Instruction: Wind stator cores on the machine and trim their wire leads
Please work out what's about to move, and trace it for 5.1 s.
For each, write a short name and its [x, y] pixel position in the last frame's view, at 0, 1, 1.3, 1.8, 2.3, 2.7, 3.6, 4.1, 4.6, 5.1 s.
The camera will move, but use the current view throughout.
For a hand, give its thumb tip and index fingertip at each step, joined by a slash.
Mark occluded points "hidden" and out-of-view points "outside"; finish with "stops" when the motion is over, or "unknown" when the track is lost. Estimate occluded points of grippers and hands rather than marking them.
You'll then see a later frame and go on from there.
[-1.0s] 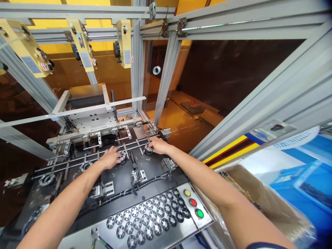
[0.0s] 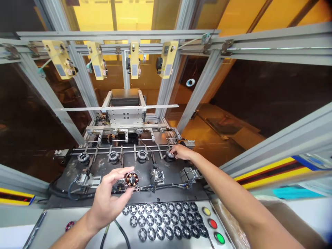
red-wound stator: [70, 225] [70, 225] [70, 225] [70, 225] [70, 225] [69, 235] outside [66, 237] [59, 235] [59, 235]
red-wound stator: [91, 227] [91, 227] [91, 227] [91, 227] [91, 227] [91, 227] [91, 227] [91, 227] [90, 226] [90, 243]
copper-wound stator: [131, 180] outside stops
copper-wound stator: [171, 153] outside stops
black marker pen: [38, 225] [38, 225] [32, 246] outside outside outside outside outside outside outside
black marker cap: hidden outside outside outside outside [61, 236] outside [48, 245] [81, 227] outside
left hand: [129, 186]/[124, 177] outside outside outside outside [77, 238]/[68, 234] outside [70, 241]/[58, 241] [93, 234]/[84, 229] outside
right hand: [169, 152]/[169, 149] outside outside outside outside outside outside outside outside outside

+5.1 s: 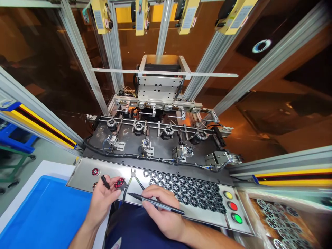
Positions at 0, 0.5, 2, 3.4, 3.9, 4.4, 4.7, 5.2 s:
red-wound stator: [120, 183] [122, 189] [114, 172] stops
copper-wound stator: [95, 186] [95, 186] [110, 196] [98, 182] stops
copper-wound stator: [116, 192] [116, 192] [116, 192] [116, 192] [116, 191] [121, 199] [121, 200] [114, 187]
black marker pen: [157, 204] [153, 202] [131, 209] [142, 198] [144, 196] [145, 195] [145, 197] [148, 202]
black marker cap: [105, 182] [108, 186] [90, 198] [105, 197] [101, 191] [106, 193] stops
left hand: [120, 189]/[109, 183] [121, 195]/[111, 188] [110, 201]/[98, 197] [118, 198]/[111, 197] [116, 196]/[106, 194] [120, 204]/[110, 198] [120, 204]/[110, 199] [117, 192]/[113, 191]
right hand: [144, 201]/[143, 200] [142, 199]/[141, 199] [135, 207]/[133, 205] [145, 200]/[143, 200] [141, 200]/[139, 201] [139, 205]/[137, 203] [141, 205]/[139, 205] [145, 201]/[144, 201]

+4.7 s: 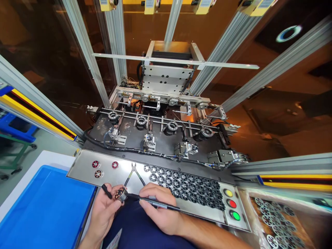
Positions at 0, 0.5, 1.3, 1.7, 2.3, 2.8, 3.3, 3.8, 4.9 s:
copper-wound stator: [121, 194] [114, 180] stops
black marker pen: [154, 202] [158, 200] [144, 208] [103, 179] [76, 160] stops
black marker cap: [106, 191] [109, 186] [122, 217] [93, 188] [72, 167] [71, 170] stops
bare stator core: hidden hidden hidden hidden [162, 186] [153, 185] [133, 189] [135, 191] [112, 116]
left hand: [120, 199]/[110, 192] [117, 185]/[112, 184] [125, 220]/[134, 211] [93, 185]/[94, 181] [78, 162]/[72, 161] [129, 188]/[127, 178] [125, 188]/[133, 180] [131, 192]/[134, 179] [93, 170]/[90, 164]
right hand: [142, 201]/[140, 201] [146, 197]/[146, 197] [132, 216]/[130, 215] [134, 193]/[134, 184] [162, 192]/[160, 189] [151, 193]/[149, 189] [139, 196]/[134, 189] [139, 192]/[136, 196] [109, 118]/[108, 115]

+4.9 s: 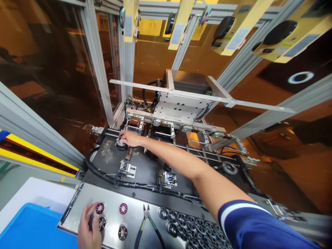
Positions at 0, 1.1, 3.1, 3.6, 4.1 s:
bare stator core: [92, 221] [94, 219] outside [183, 185] [169, 145]
left hand: [95, 215]/[90, 203] [100, 213]/[92, 202] outside/[169, 236] unknown
right hand: [118, 143]/[117, 139] [123, 142]/[123, 142] outside unknown

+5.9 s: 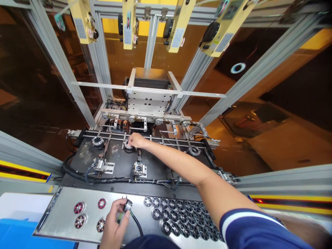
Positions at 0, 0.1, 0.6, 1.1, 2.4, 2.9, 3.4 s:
bare stator core: [127, 205] [125, 205] [110, 214] [139, 224] [162, 145] stops
bare stator core: [157, 214] [157, 214] [157, 214] hidden [158, 230] [146, 221] [140, 220]
left hand: [128, 210]/[125, 202] [123, 209]/[120, 201] [103, 223]/[104, 208] [136, 229]/[131, 210] [160, 235]/[162, 233] [151, 228]/[145, 217] [145, 226]/[138, 215]
right hand: [125, 144]/[126, 140] [127, 146]/[126, 142] [125, 160]/[121, 151] [146, 242]/[140, 227] [162, 147]/[158, 143] unknown

